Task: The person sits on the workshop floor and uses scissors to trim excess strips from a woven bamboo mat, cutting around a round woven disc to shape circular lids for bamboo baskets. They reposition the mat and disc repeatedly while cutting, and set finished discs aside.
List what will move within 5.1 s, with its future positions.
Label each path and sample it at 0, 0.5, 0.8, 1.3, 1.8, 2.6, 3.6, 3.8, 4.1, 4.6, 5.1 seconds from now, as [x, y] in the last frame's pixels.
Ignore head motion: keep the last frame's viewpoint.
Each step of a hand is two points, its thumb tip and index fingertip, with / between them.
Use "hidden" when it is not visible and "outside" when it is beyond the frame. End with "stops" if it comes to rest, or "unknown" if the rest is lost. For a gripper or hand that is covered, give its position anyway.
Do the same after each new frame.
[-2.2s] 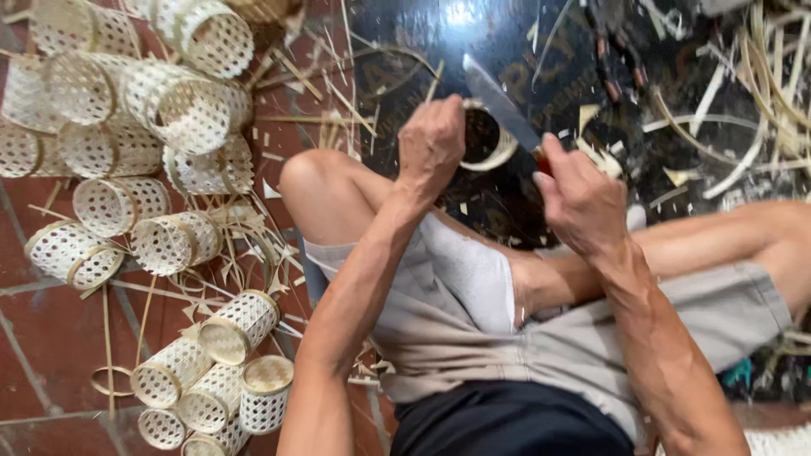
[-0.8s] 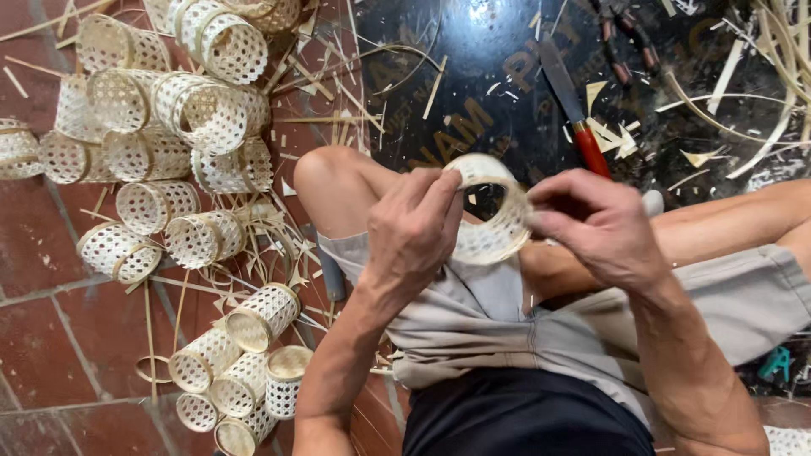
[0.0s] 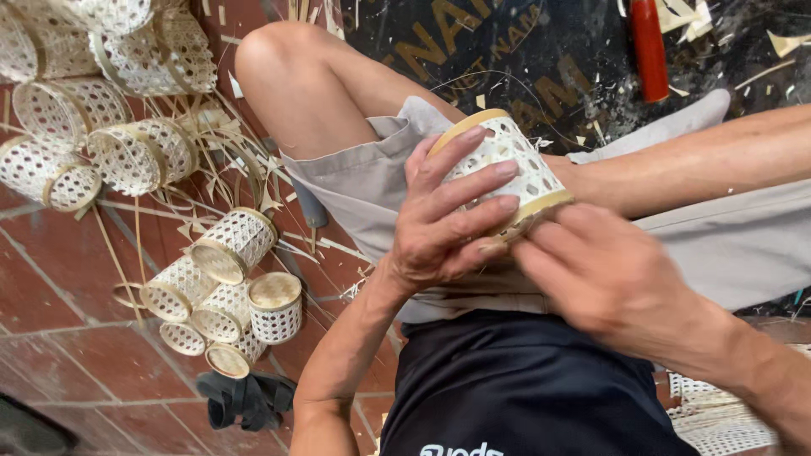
cylindrical woven bamboo basket: [501, 175] [504, 162] [520, 159] [526, 170] [512, 165] [535, 138] [541, 118] [543, 123] [540, 135] [541, 115] [540, 118]
left hand: [504, 237]/[510, 189] [503, 191]/[508, 156] [496, 152]/[507, 132] [507, 162]/[512, 148] [516, 194]/[511, 138] [481, 159]/[495, 123] [550, 81]/[527, 78] [549, 91]/[523, 90] [542, 99]/[529, 98] [505, 82]/[506, 67] [520, 92]/[524, 64]
right hand: [533, 255]/[525, 237] [484, 251]/[478, 235] [481, 226]/[484, 210] [485, 216]/[482, 199] [495, 234]/[491, 221] [589, 161]/[604, 139] [566, 87]/[587, 96] [565, 87]/[585, 102] [563, 94]/[582, 113] [590, 124]/[592, 107] [575, 117]/[578, 94]

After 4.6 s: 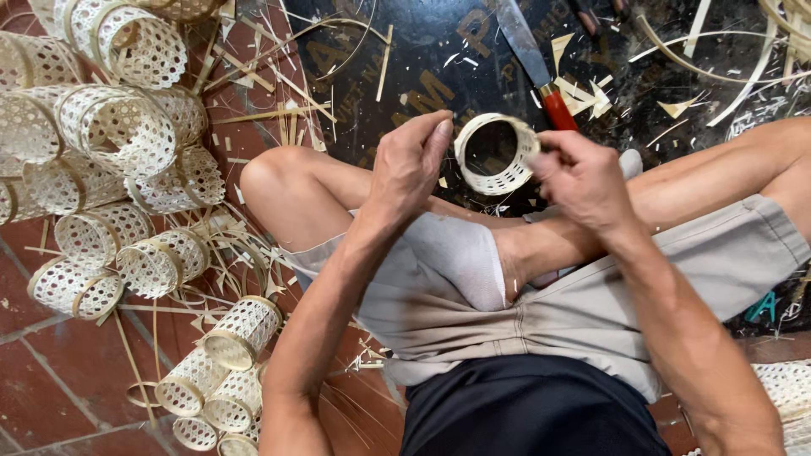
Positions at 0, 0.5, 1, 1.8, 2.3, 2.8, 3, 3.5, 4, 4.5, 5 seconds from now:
cylindrical woven bamboo basket: [494, 153] [493, 156] [487, 152] [486, 143] [485, 141] [485, 130] [484, 125] [485, 120] [482, 121] [479, 116] [477, 116]
left hand: [450, 129]/[450, 118] [468, 137]/[467, 113] [457, 155]/[456, 117] [474, 187]/[469, 180] [447, 146]/[448, 133] [437, 151]/[445, 113] [454, 166]/[455, 151] [474, 168]/[471, 161] [475, 165]/[483, 146] [474, 166]/[486, 145] [477, 166]/[471, 160]
right hand: [537, 154]/[537, 140] [523, 150]/[523, 132] [508, 152]/[519, 114] [499, 179]/[507, 162] [527, 140]/[525, 133] [506, 154]/[512, 136] [483, 169]/[490, 155] [497, 158]/[506, 152] [498, 150]/[509, 147] [494, 155]/[504, 145] [499, 156]/[504, 139]

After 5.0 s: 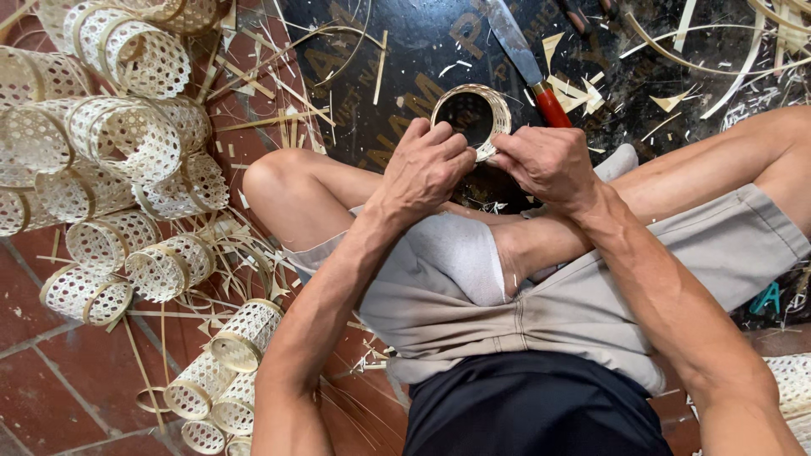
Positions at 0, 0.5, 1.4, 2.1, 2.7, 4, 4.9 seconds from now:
cylindrical woven bamboo basket: [470, 122] [474, 117] [473, 99] [468, 112] [467, 117] [210, 52] [210, 52]
left hand: [471, 170]/[466, 165] [438, 126]/[435, 94] [448, 47]/[444, 64] [422, 120]/[428, 101] [433, 120]/[433, 115] [397, 145]/[404, 153] outside
right hand: [493, 160]/[497, 143] [516, 129]/[516, 121] [478, 37]/[486, 34] [474, 67]/[478, 61] [500, 101]/[498, 98] [473, 147]/[472, 143] [493, 168]/[496, 169]

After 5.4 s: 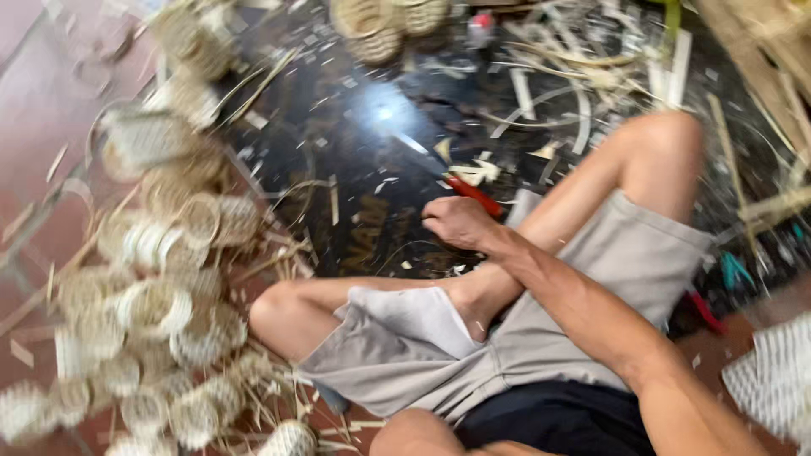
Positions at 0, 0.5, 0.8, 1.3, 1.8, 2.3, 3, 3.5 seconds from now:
right hand: [416, 223]/[419, 220] [424, 210]/[423, 204] [374, 213]/[371, 209] [343, 202]/[352, 201] [331, 203]/[343, 200] [331, 195]/[344, 195] [325, 203]/[337, 205] [321, 160]/[316, 190]

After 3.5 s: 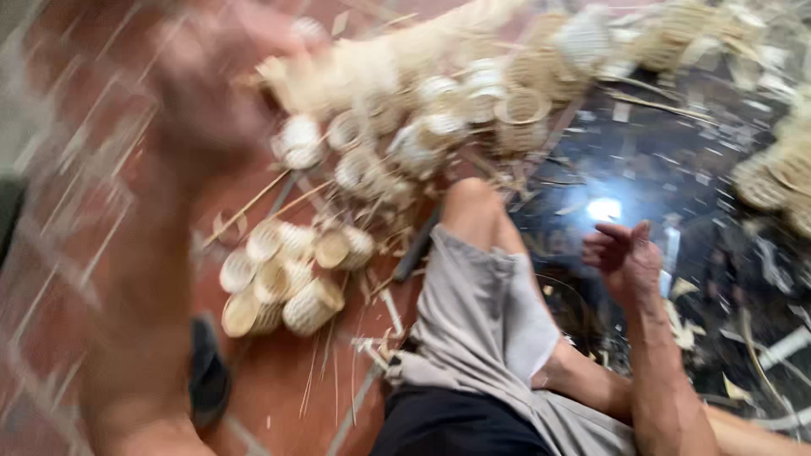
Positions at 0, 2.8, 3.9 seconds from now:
rectangular woven bamboo mat: hidden [594, 274] [556, 262]
right hand: [635, 217]/[587, 216] [720, 450]/[730, 432] [505, 323]/[509, 307]

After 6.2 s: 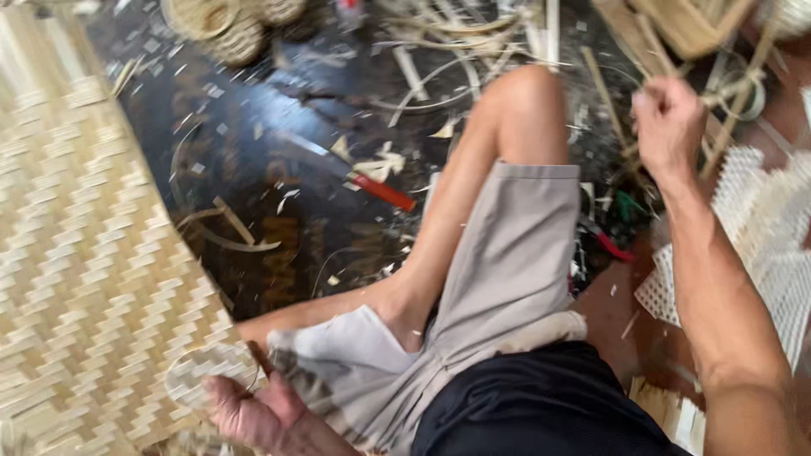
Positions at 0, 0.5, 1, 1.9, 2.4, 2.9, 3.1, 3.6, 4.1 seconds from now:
rectangular woven bamboo mat: [89, 260] [99, 244] [56, 240] [112, 169] [141, 153] [84, 190] [49, 243] [204, 203] [250, 229]
round woven bamboo disc: [212, 375] [195, 347] [173, 364] [217, 335] [226, 313] [181, 351] [178, 387] [262, 317] [314, 283]
large dark metal scissors: hidden [653, 179] [653, 179] [679, 170] [690, 262] [638, 262] [492, 279] [367, 285] [400, 277]
left hand: [206, 382]/[197, 361] [196, 352]/[195, 323] [190, 367]/[188, 338] [177, 357]/[177, 329] [179, 341]/[179, 315] [172, 361]/[169, 335] [168, 392]/[170, 356] [254, 330]/[237, 311] [307, 293]/[304, 269]
right hand: [628, 89]/[628, 87] [551, 266]/[596, 221] [586, 222]/[605, 198] [714, 202]/[706, 185] [682, 288]/[711, 284] [637, 286]/[663, 258] [497, 306]/[488, 271] [374, 312]/[330, 276] [399, 317]/[369, 266]

